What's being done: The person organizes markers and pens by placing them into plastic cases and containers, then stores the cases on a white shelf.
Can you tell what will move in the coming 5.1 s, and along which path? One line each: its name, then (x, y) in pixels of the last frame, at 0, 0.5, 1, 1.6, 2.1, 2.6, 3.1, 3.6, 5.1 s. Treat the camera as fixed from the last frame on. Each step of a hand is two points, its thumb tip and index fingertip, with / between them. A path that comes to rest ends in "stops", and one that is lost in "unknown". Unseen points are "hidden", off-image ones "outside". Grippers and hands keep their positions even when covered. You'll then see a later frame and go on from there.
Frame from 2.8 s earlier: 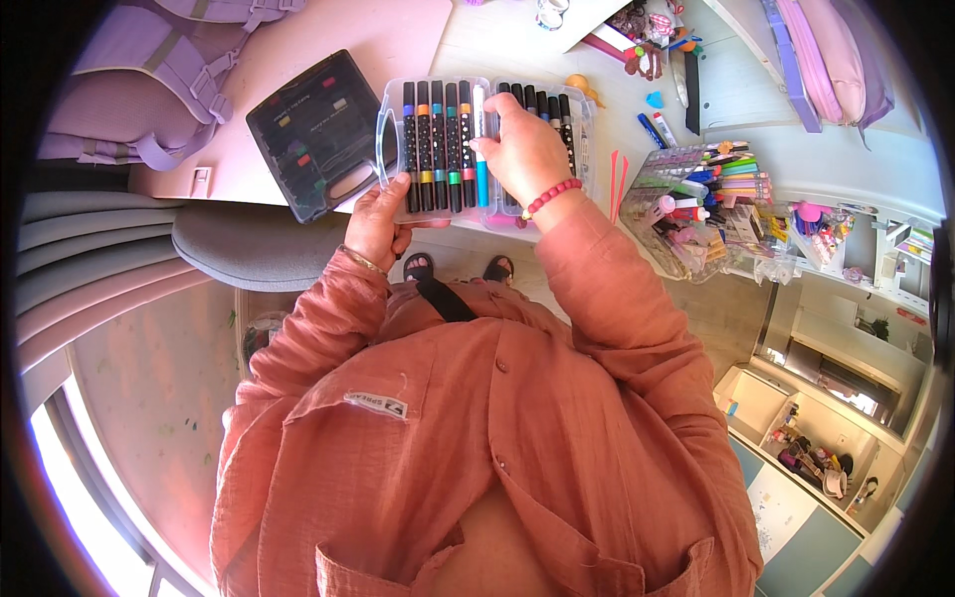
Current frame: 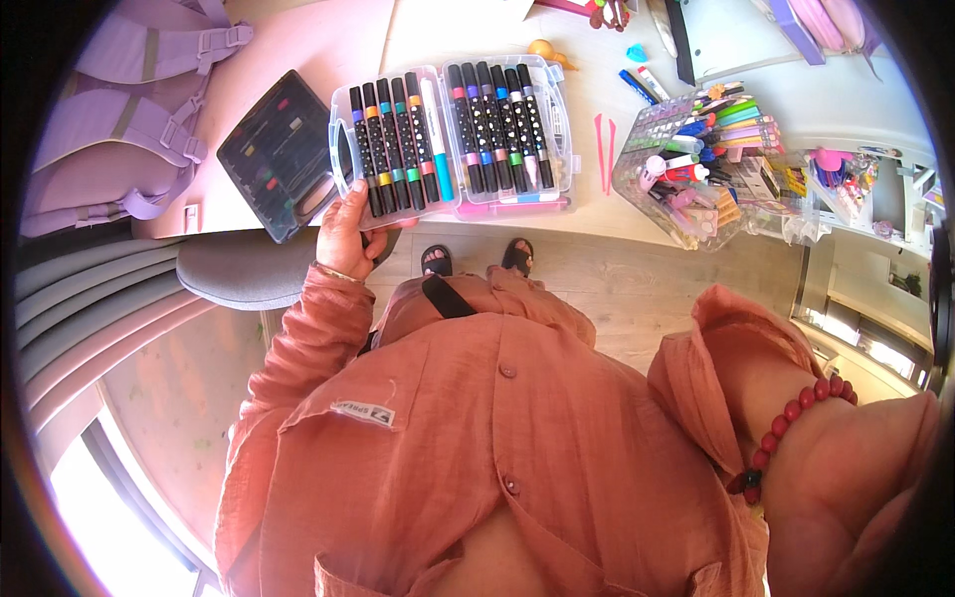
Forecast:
clear plastic case of black dotted markers: (449, 140) (448, 138) (448, 138) (443, 134) (457, 124) (512, 119) (466, 161) (472, 181) (440, 168)
left hand: (357, 178)/(387, 183) (357, 182)/(385, 184) (374, 194)/(381, 185) (367, 194)/(358, 175) (410, 174)/(385, 138) (502, 226)/(511, 161) (447, 199)/(427, 150) (464, 225)/(452, 181) (422, 199)/(413, 168)

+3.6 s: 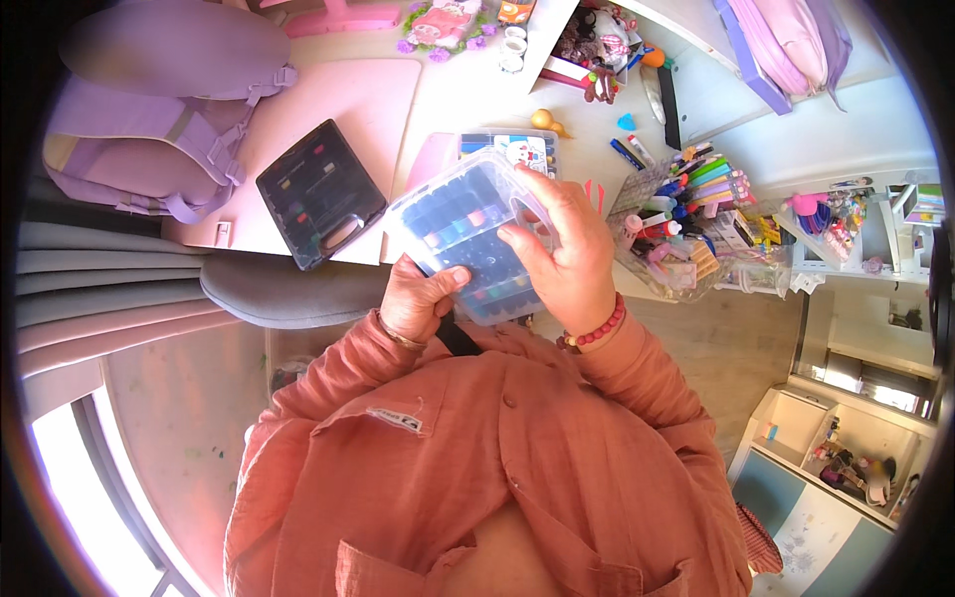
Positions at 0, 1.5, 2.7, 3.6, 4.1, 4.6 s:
clear plastic case of black dotted markers: (475, 234) (449, 222) (406, 252) (517, 273) (532, 243) (561, 287)
black plastic marker case: (321, 194) (321, 194) (321, 194) (320, 194) (320, 190) (417, 177)
left hand: (466, 272)/(459, 234) (432, 247)/(426, 221) (377, 260)/(384, 250) (281, 204)/(281, 213) (300, 230)/(297, 239) (344, 188)/(367, 183)
right hand: (512, 229)/(525, 173) (517, 262)/(533, 213) (552, 244)/(560, 230) (568, 238)/(558, 226) (596, 240)/(582, 224) (627, 285)/(604, 273)

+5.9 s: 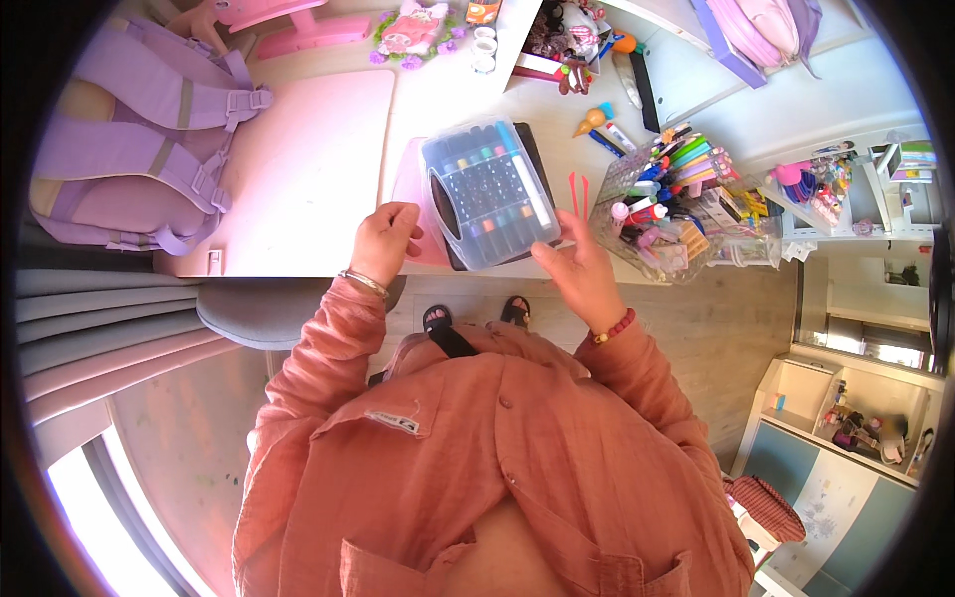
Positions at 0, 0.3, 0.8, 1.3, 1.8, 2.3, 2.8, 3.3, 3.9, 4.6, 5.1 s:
clear plastic case of black dotted markers: (489, 194) (487, 192) (477, 194) (514, 220) (736, 345) (772, 355) (779, 306) (777, 248) (753, 205) (717, 179) (776, 235)
black plastic marker case: (525, 157) (525, 157) (525, 157) (612, 193) (775, 350) (788, 370) (791, 325) (790, 266) (773, 216) (746, 196) (790, 217)
clear marker case with cartoon label: hidden hidden hidden (618, 146) (788, 326) (797, 323) (802, 322) hidden hidden (712, 207) (727, 210)
left hand: (414, 205)/(415, 213) (439, 196)/(426, 216) (430, 192)/(425, 221) (439, 224)/(431, 183) (725, 344)/(691, 299) (773, 341)/(751, 320) (777, 284)/(761, 281) (773, 228)/(765, 231) (736, 168)/(732, 168) (717, 158)/(714, 160) (753, 212)/(744, 214)
right hand: (536, 249)/(556, 216) (534, 194)/(560, 181) (516, 205)/(536, 178) (552, 280)/(604, 198) (749, 396)/(761, 349) (780, 389)/(778, 373) (790, 329)/(784, 328) (787, 271)/(778, 270) (776, 219)/(768, 226) (774, 237)/(769, 237) (779, 251)/(768, 246)

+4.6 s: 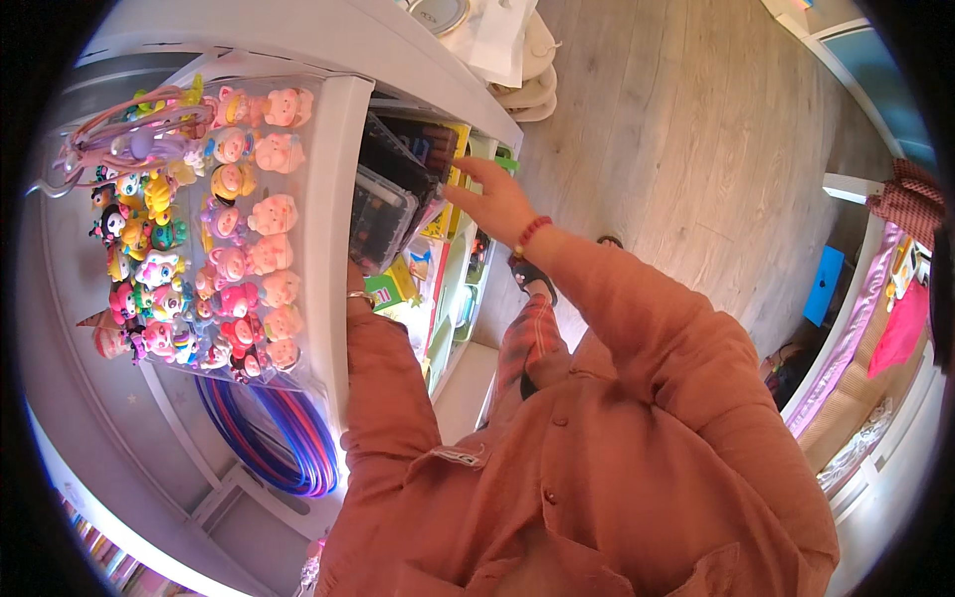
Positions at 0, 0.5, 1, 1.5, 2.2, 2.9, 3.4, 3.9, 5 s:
clear plastic case of black dotted markers: (378, 218) (427, 248) (571, 254) (596, 256) (595, 260) (590, 262) (593, 264) (587, 270) (574, 261)
black plastic marker case: (391, 161) (380, 162) (376, 192) (372, 189) (369, 189) (374, 188) (324, 179) (314, 171) (316, 157)
clear marker case with cartoon label: (428, 203) (427, 201) (425, 198) (425, 196) (427, 193) (436, 183) (366, 177) (355, 168) (353, 159)
left hand: (341, 246)/(346, 244) (397, 283)/(406, 289) (352, 241)/(360, 263) (354, 237)/(370, 255) (350, 217)/(360, 240) (341, 219)/(358, 214) (293, 210)/(309, 216) (291, 202)/(296, 221) (353, 194)/(294, 191)
right hand: (447, 192)/(457, 165) (462, 263)/(464, 229) (608, 269)/(596, 246) (627, 272)/(612, 249) (631, 275)/(617, 254) (624, 278)/(611, 257) (625, 280)/(614, 259) (619, 285)/(607, 264) (609, 273)/(596, 255)

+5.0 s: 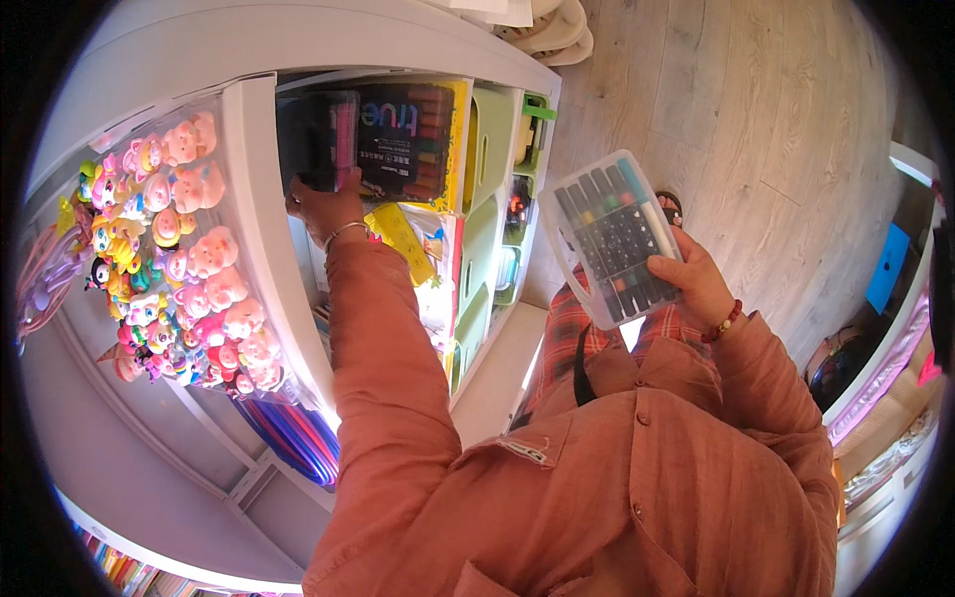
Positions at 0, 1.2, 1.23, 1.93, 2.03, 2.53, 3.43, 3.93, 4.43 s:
clear plastic case of black dotted markers: (610, 240) (611, 246) (612, 245) (530, 191) (510, 188) (523, 177) (594, 209) (584, 206) (479, 197)
black plastic marker case: (307, 140) (305, 145) (307, 146) (441, 304) (453, 327) (441, 341) (306, 147) stops
left hand: (356, 172)/(294, 178) (280, 183)/(297, 181) (285, 186)/(301, 182) (435, 359)/(435, 334) (445, 379)/(445, 348) (443, 388)/(445, 365) (289, 185)/(306, 182) (315, 183)/(325, 188) (470, 260)/(470, 233)
right hand: (653, 259)/(640, 230) (652, 265)/(639, 236) (652, 264)/(639, 235) (583, 194)/(565, 174) (557, 185)/(543, 160) (563, 170)/(553, 146) (645, 215)/(635, 189) (637, 211)/(630, 177) (576, 215)/(563, 165)

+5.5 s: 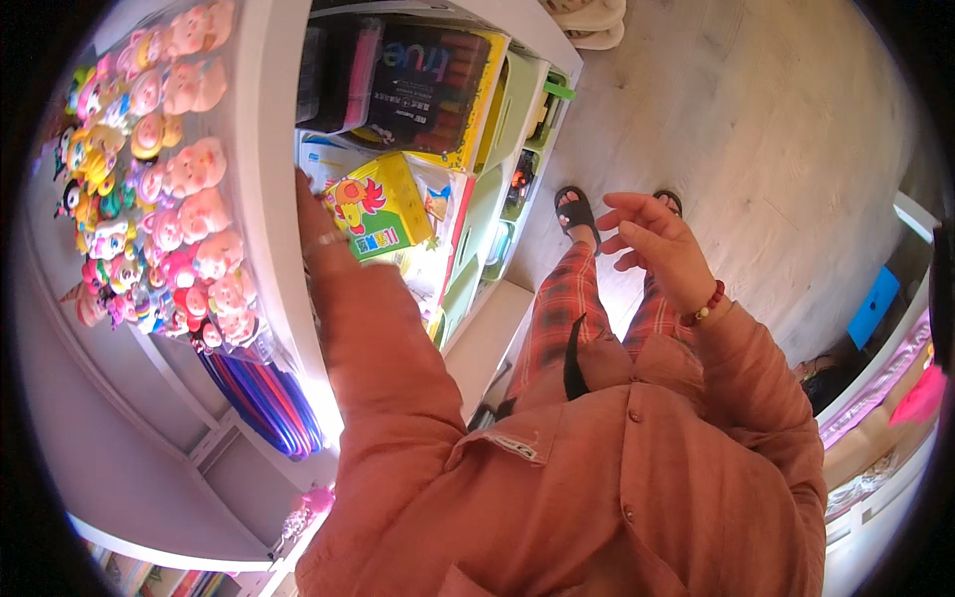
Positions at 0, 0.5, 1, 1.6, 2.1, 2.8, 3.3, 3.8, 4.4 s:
yellow and green box with rooster picture: (378, 206) (388, 205) (398, 219) (411, 114) (410, 90) (400, 99) stops
thin dark pen: hidden hidden hidden hidden hidden (458, 270) (505, 425) (532, 506) (458, 490)
left hand: (290, 177)/(301, 182) (352, 238)/(349, 244) (356, 252)/(356, 259) (388, 152)/(408, 159) (383, 115)/(402, 144) (410, 239)/(441, 216) (527, 368)/(541, 341) (511, 504)/(501, 482) (471, 497)/(458, 491)
right hand: (623, 227)/(605, 205) (448, 227)/(442, 209) (418, 268)/(428, 207) (463, 124)/(485, 57) (447, 151)/(470, 63) (523, 251)/(503, 200) (536, 395)/(519, 377) (521, 506)/(504, 502) (454, 491)/(442, 485)

